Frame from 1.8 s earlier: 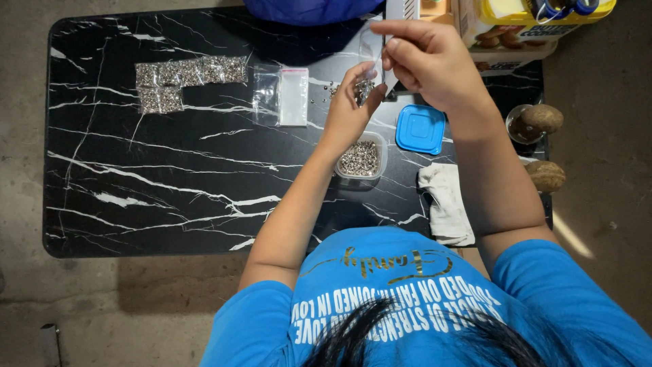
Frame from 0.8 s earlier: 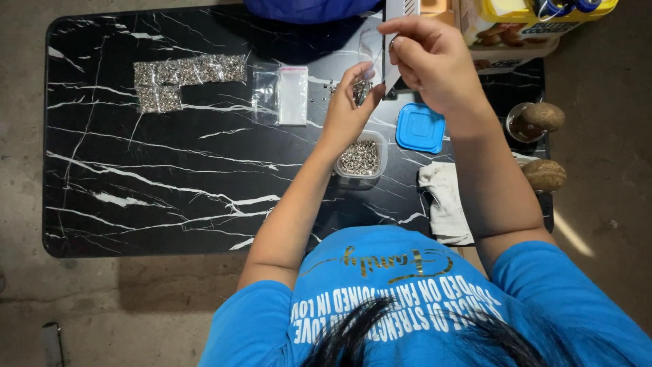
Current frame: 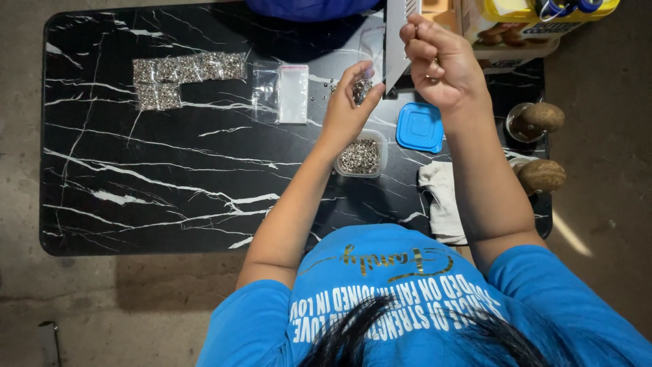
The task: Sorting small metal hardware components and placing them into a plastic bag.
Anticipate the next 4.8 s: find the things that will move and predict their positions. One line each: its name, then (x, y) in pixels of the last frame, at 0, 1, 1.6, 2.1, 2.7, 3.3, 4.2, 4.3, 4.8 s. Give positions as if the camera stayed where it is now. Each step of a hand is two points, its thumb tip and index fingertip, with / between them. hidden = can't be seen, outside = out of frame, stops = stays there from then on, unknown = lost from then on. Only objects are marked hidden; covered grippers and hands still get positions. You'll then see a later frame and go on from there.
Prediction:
handful of small metal beads: (432, 73) (428, 54) hidden hidden hidden hidden (411, 43) (408, 46) (408, 40)
right hand: (426, 25)/(415, 18) (418, 23)/(402, 15) (413, 40)/(405, 35) (410, 34)/(398, 40) (431, 29)/(421, 34) (409, 35)/(398, 41) (399, 50)/(383, 40) (395, 54)/(381, 41) (393, 46)/(380, 44)

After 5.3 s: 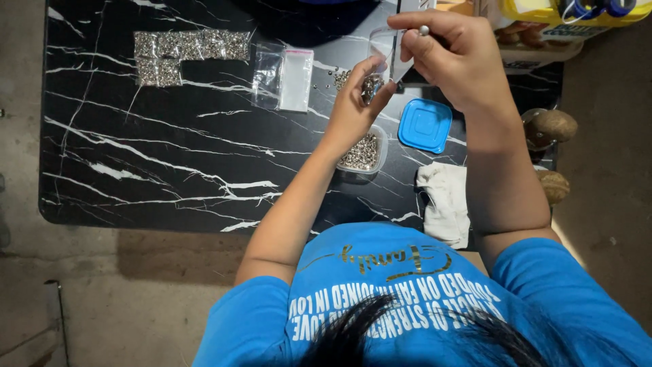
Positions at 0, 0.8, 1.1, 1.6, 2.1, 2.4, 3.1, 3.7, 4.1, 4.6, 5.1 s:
small clear plastic bag of metal beads: (375, 79) (369, 77) (372, 80) (365, 83) (368, 84) (369, 84) (375, 104) (382, 90) (382, 84) stops
blue square plastic lid: (425, 125) (425, 125) (425, 125) (425, 125) (425, 125) (425, 125) (425, 125) (425, 125) (425, 125) (458, 93) (439, 118)
handful of small metal beads: (424, 32) (400, 33) (409, 63) (418, 93) (423, 73) (427, 74) hidden hidden hidden hidden hidden
left hand: (394, 88)/(383, 58) (391, 86)/(375, 58) (391, 89)/(377, 62) (380, 93)/(368, 69) (383, 96)/(370, 70) (386, 97)/(373, 71) (390, 114)/(382, 90) (394, 106)/(389, 84) (393, 100)/(388, 80) stops
right hand: (408, 38)/(394, 22) (388, 48)/(394, 38) (411, 22)/(408, 18) (414, 72)/(396, 64) (432, 59)/(422, 63) (438, 55)/(425, 67) (487, 124)/(477, 135) (467, 117)/(469, 121) (469, 104)/(475, 103) (433, 119)/(438, 120) (435, 138)/(439, 140)

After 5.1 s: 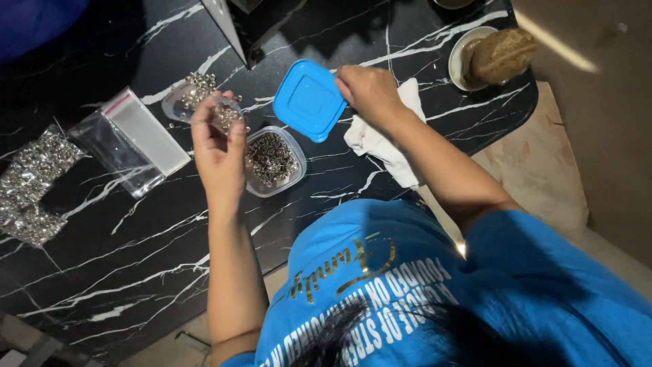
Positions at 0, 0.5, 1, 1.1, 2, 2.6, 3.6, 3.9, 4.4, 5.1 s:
small clear plastic bag of metal beads: (217, 112) (220, 108) (219, 117) (220, 117) (194, 129) (199, 145) (147, 209) (142, 212) (152, 179) (169, 176)
blue square plastic lid: (310, 100) (394, 36) (348, 45) (350, 25) stops
white slotted panel: (225, 22) (225, 22) (225, 22) (225, 22) (243, 6) (225, 60) (91, 162) (91, 162) (112, 121) (142, 119)
left hand: (241, 123)/(216, 97) (243, 119)/(220, 94) (243, 127)/(218, 100) (244, 127)/(219, 102) (217, 134)/(188, 113) (220, 153)/(195, 129) (161, 206)/(159, 190) (154, 210)/(152, 194) (170, 180)/(158, 168) (182, 176)/(167, 161)
right hand: (335, 81)/(341, 80) (429, 6)/(435, 21) (361, 14)/(377, 18) (291, 31)/(315, 23) (237, 38)/(253, 35) (283, 67)/(292, 82) outside outside (214, 56)/(211, 68) (219, 65)/(221, 62)

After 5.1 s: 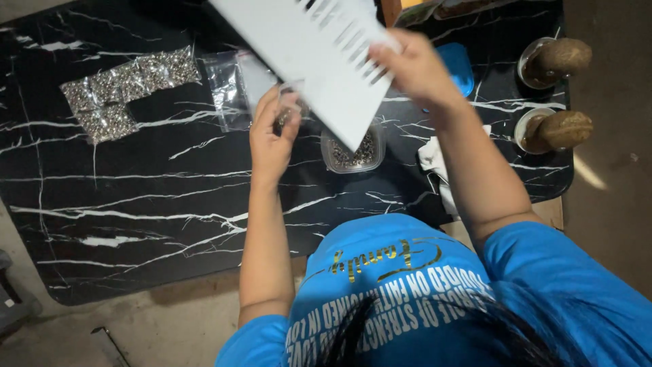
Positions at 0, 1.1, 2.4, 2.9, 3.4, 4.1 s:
small clear plastic bag of metal beads: (288, 110) (242, 125) (313, 110) (322, 109) (325, 106) (330, 105)
white slotted panel: (321, 51) (384, 20) (353, 33) stops
handful of small metal beads: hidden hidden (349, 95) (359, 86) (370, 77) (353, 89)
left hand: (299, 114)/(294, 98) (246, 135)/(245, 107) (336, 125)/(311, 90) (348, 124)/(323, 86) (344, 120)/(323, 87) (350, 119)/(327, 87)
right hand: (373, 50)/(367, 51) outside (359, 92)/(344, 87) (345, 90)/(325, 82) (385, 61)/(373, 76) (364, 77)/(347, 79)

